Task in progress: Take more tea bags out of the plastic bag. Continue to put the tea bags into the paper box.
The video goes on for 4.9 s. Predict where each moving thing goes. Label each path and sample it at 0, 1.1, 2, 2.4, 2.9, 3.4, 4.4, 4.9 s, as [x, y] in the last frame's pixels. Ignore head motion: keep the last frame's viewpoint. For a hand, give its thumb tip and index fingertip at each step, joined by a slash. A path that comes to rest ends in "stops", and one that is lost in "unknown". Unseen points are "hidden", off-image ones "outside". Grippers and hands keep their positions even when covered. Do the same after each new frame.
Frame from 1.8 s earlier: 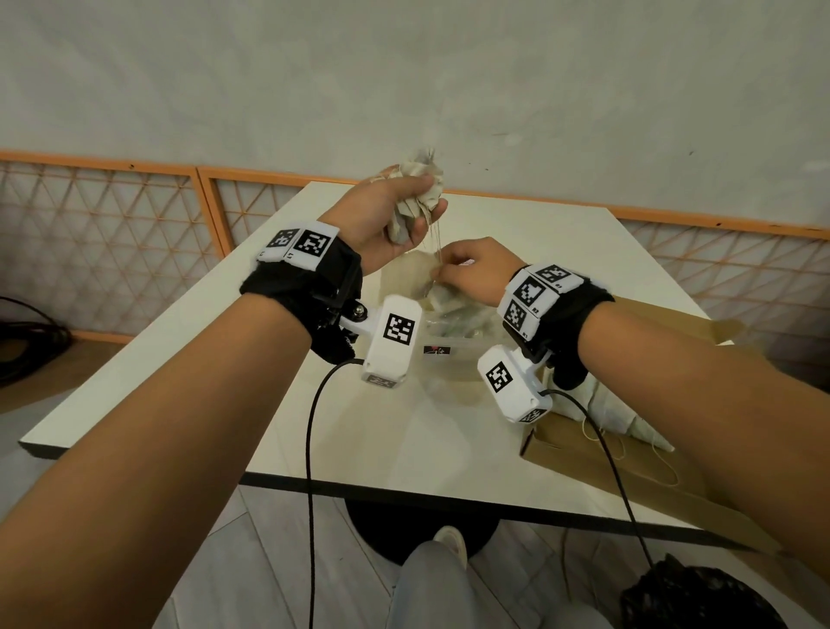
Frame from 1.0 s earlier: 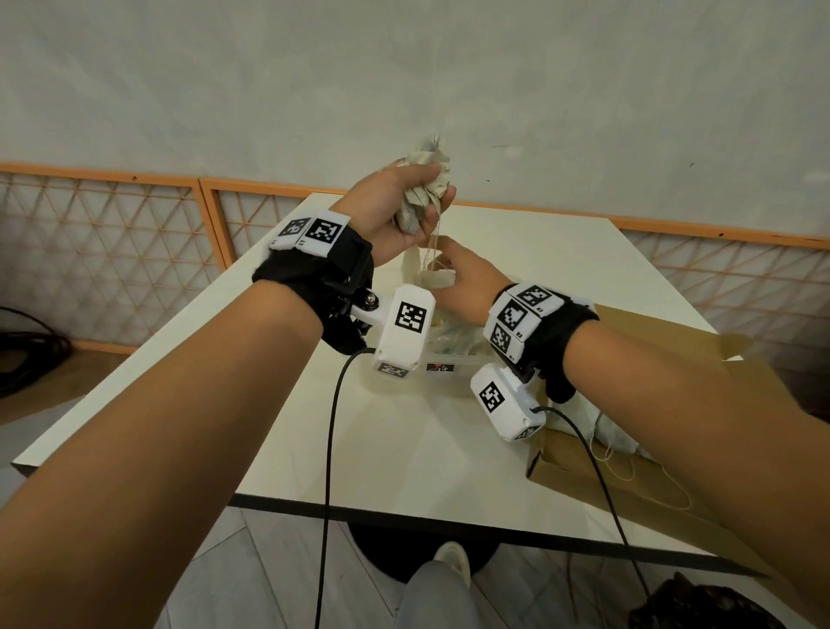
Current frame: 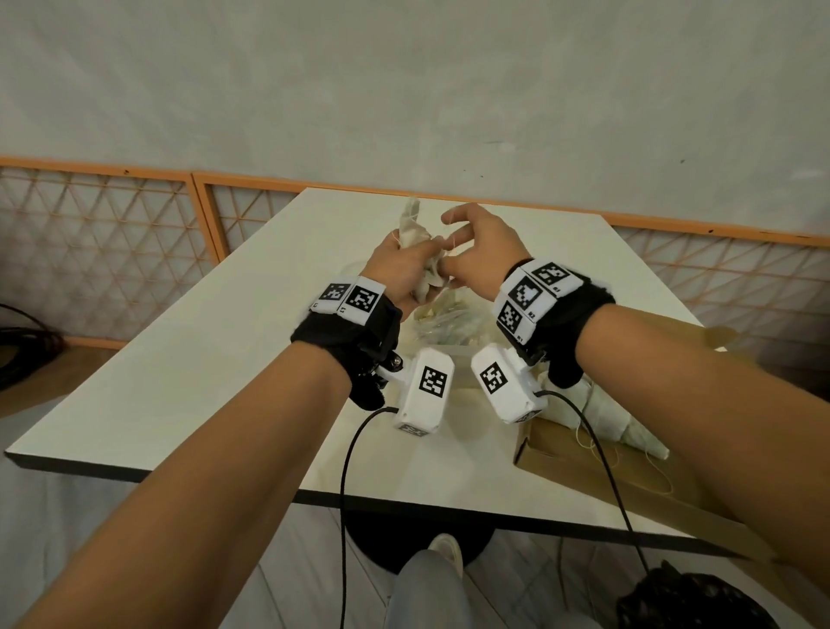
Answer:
bunch of tea bags: [420, 253] [380, 207] [598, 390] [588, 386] [591, 390] [581, 388] [484, 414] [505, 430]
white tea bag: hidden hidden hidden hidden [658, 380] [651, 378] [555, 406] [559, 412]
left hand: [442, 241]/[431, 240] [397, 182]/[391, 186] [624, 360]/[631, 370] [604, 355]/[614, 361] [621, 354]/[614, 371] [616, 358]/[609, 360] [498, 377]/[497, 384] [504, 400]/[510, 395]
right hand: [440, 261]/[440, 221] [480, 255]/[486, 240] [741, 421]/[750, 383] [609, 392]/[615, 398] [678, 380]/[686, 371] [670, 363]/[668, 364] [567, 381]/[566, 385] [454, 390]/[473, 370]

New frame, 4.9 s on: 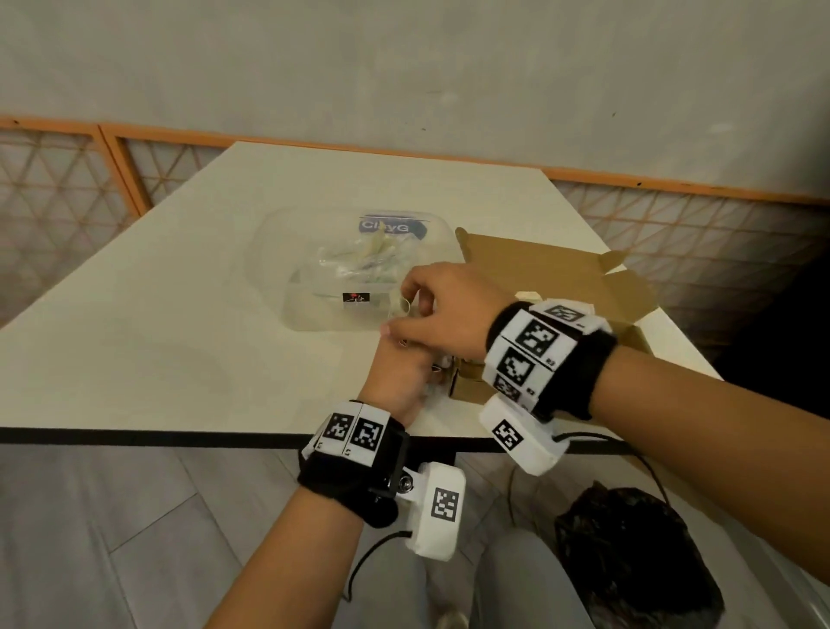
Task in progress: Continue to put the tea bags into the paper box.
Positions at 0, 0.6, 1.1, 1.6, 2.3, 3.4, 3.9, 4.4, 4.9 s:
bunch of tea bags: [437, 363] [422, 344] [422, 353] [408, 348] [419, 355] [389, 347] [422, 355] stops
white tea bag: hidden [476, 301] [454, 317] [489, 307] [450, 307] [474, 286] [451, 314] [448, 327] [452, 327]
left hand: [437, 336]/[439, 328] [442, 310]/[441, 307] [441, 313]/[445, 312] [399, 296]/[414, 307] [438, 307]/[434, 308] [400, 303]/[390, 298] [438, 310]/[440, 305] [429, 310]/[436, 306] [445, 316]/[445, 309]
right hand: [383, 325]/[403, 308] [471, 285]/[468, 274] [467, 337]/[456, 294] [499, 290]/[493, 291] [459, 287]/[457, 283] [484, 271]/[480, 266] [455, 299]/[455, 289] [446, 299]/[440, 296] [438, 305]/[428, 270]

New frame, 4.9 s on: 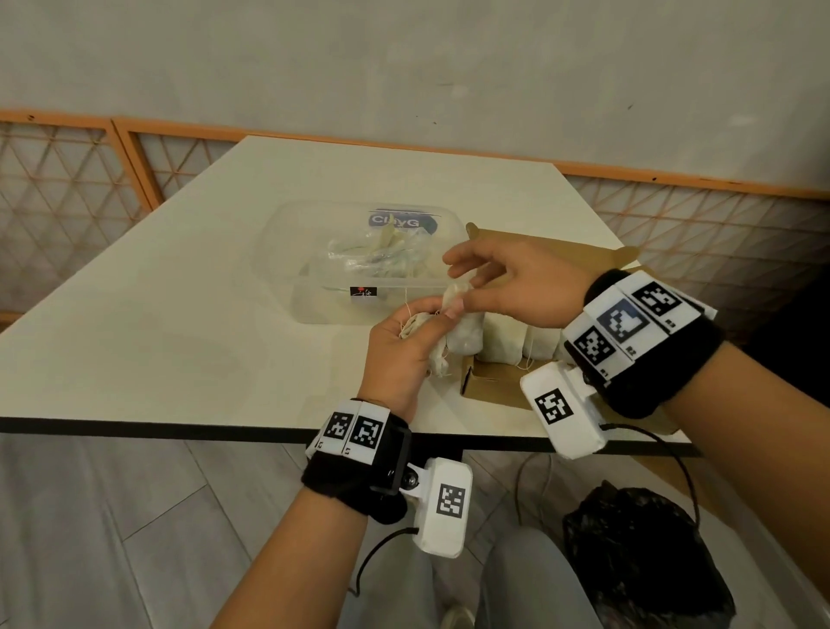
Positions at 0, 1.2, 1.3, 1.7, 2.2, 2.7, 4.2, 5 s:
bunch of tea bags: [431, 345] [400, 340] [402, 339] [404, 340] [404, 340] [407, 339] [548, 293] [506, 269]
white tea bag: [463, 323] [660, 353] [647, 355] [632, 336] [631, 332] hidden [680, 317] [680, 317]
left hand: [456, 312]/[456, 304] [385, 283]/[400, 297] [383, 283]/[401, 296] [387, 283]/[402, 296] [388, 284]/[403, 298] [388, 288]/[407, 301] [531, 256]/[550, 266] [504, 220]/[509, 234]
right hand: [449, 300]/[439, 265] [646, 320]/[651, 319] [631, 327]/[631, 327] [620, 308]/[619, 302] [645, 305]/[632, 312] [515, 329]/[505, 321] [558, 322]/[546, 311] [667, 289]/[665, 301]

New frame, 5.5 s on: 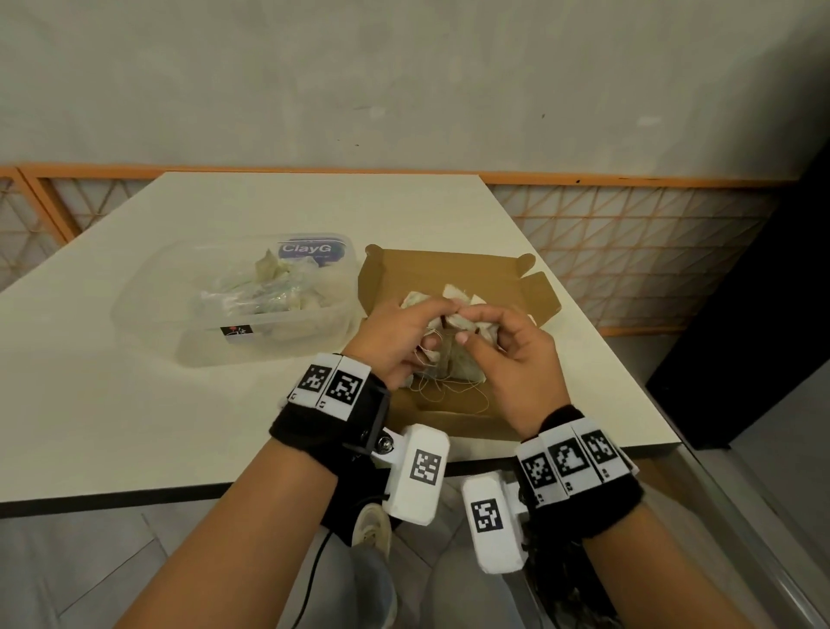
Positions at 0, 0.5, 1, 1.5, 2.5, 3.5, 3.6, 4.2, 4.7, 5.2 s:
bunch of tea bags: [431, 318] [428, 319] [433, 325] [416, 330] [399, 318] [404, 319] [406, 319] [417, 317] [442, 318] [444, 316]
white tea bag: [482, 319] [504, 311] [483, 324] [454, 331] [522, 363] [509, 356] [510, 357] hidden hidden hidden
left hand: [461, 302]/[453, 309] [445, 312]/[431, 307] [449, 306]/[437, 309] [456, 316]/[447, 314] [434, 303]/[425, 297] [422, 292]/[417, 293] [419, 291]/[414, 292] [409, 303]/[429, 285] [442, 303]/[453, 296] [433, 305]/[434, 308]
right hand: [457, 334]/[456, 313] [499, 307]/[489, 297] [486, 309]/[475, 316] [471, 319]/[462, 311] [531, 346]/[529, 340] [518, 386]/[508, 384] [514, 386]/[503, 381] [409, 344]/[435, 321] [447, 319]/[456, 314] [464, 335]/[462, 303]

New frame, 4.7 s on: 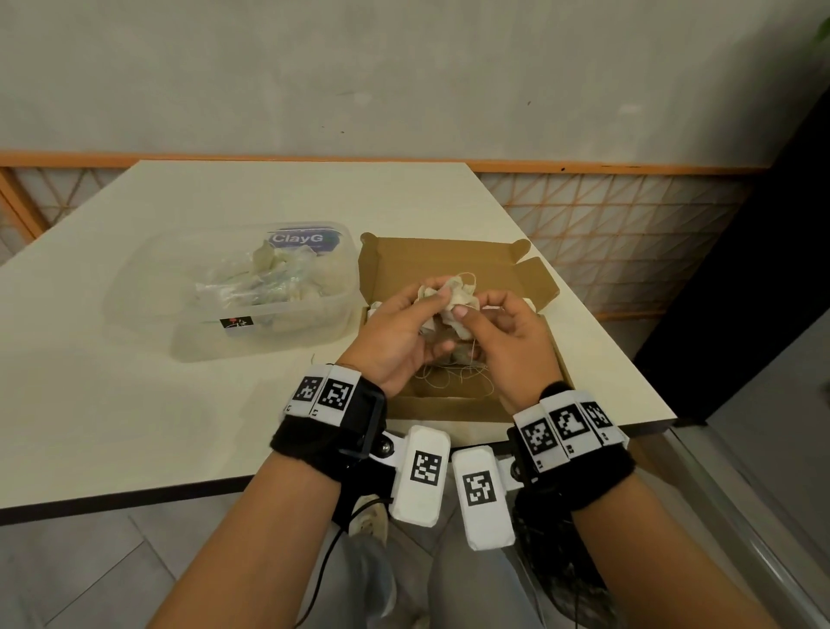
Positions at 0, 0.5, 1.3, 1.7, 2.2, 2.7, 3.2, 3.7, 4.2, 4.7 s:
bunch of tea bags: [449, 305] [449, 303] [435, 296] [434, 292] [456, 302] [440, 293] [431, 286] [457, 305] [447, 292] [458, 296]
white tea bag: hidden hidden hidden hidden hidden hidden [465, 385] [465, 385] [456, 384] [501, 321]
left hand: [448, 290]/[459, 282] [437, 292]/[439, 294] [442, 285]/[434, 289] [434, 290]/[433, 296] [461, 308]/[458, 308] [440, 284]/[444, 296] [434, 277]/[438, 296] [464, 308]/[468, 301] [445, 292]/[435, 282] [447, 291]/[438, 292]
right hand: [453, 305]/[463, 300] [469, 321]/[467, 289] [471, 304]/[482, 273] [467, 318]/[471, 291] [483, 294]/[479, 303] [479, 303]/[475, 293] [477, 298]/[481, 299] [474, 300]/[471, 302] [466, 379]/[511, 371] [503, 311]/[505, 311]

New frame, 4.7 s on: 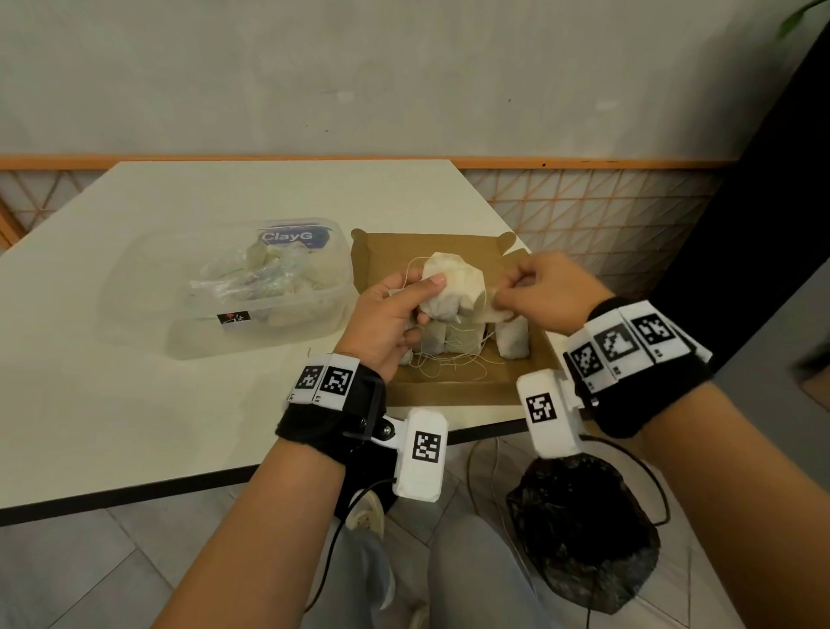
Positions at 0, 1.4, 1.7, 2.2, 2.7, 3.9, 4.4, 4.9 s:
bunch of tea bags: [450, 285] [440, 285] [433, 283] [426, 279] [418, 277] [414, 302] [416, 300] [403, 308]
white tea bag: hidden hidden hidden hidden hidden [514, 343] [509, 341] [517, 314]
white tea bag: [492, 309] [428, 374] stops
left hand: [439, 281]/[431, 281] [436, 277]/[431, 277] [429, 270]/[438, 275] [418, 260]/[418, 268] [417, 261]/[418, 269] [426, 284]/[424, 271] [425, 285]/[424, 273] [409, 269]/[414, 272]
right hand: [493, 299]/[495, 298] [449, 272]/[457, 262] [436, 275]/[443, 266] [444, 269]/[454, 260] [418, 269]/[420, 258] [510, 323]/[508, 313] [515, 365]/[503, 371] [462, 363]/[429, 354]

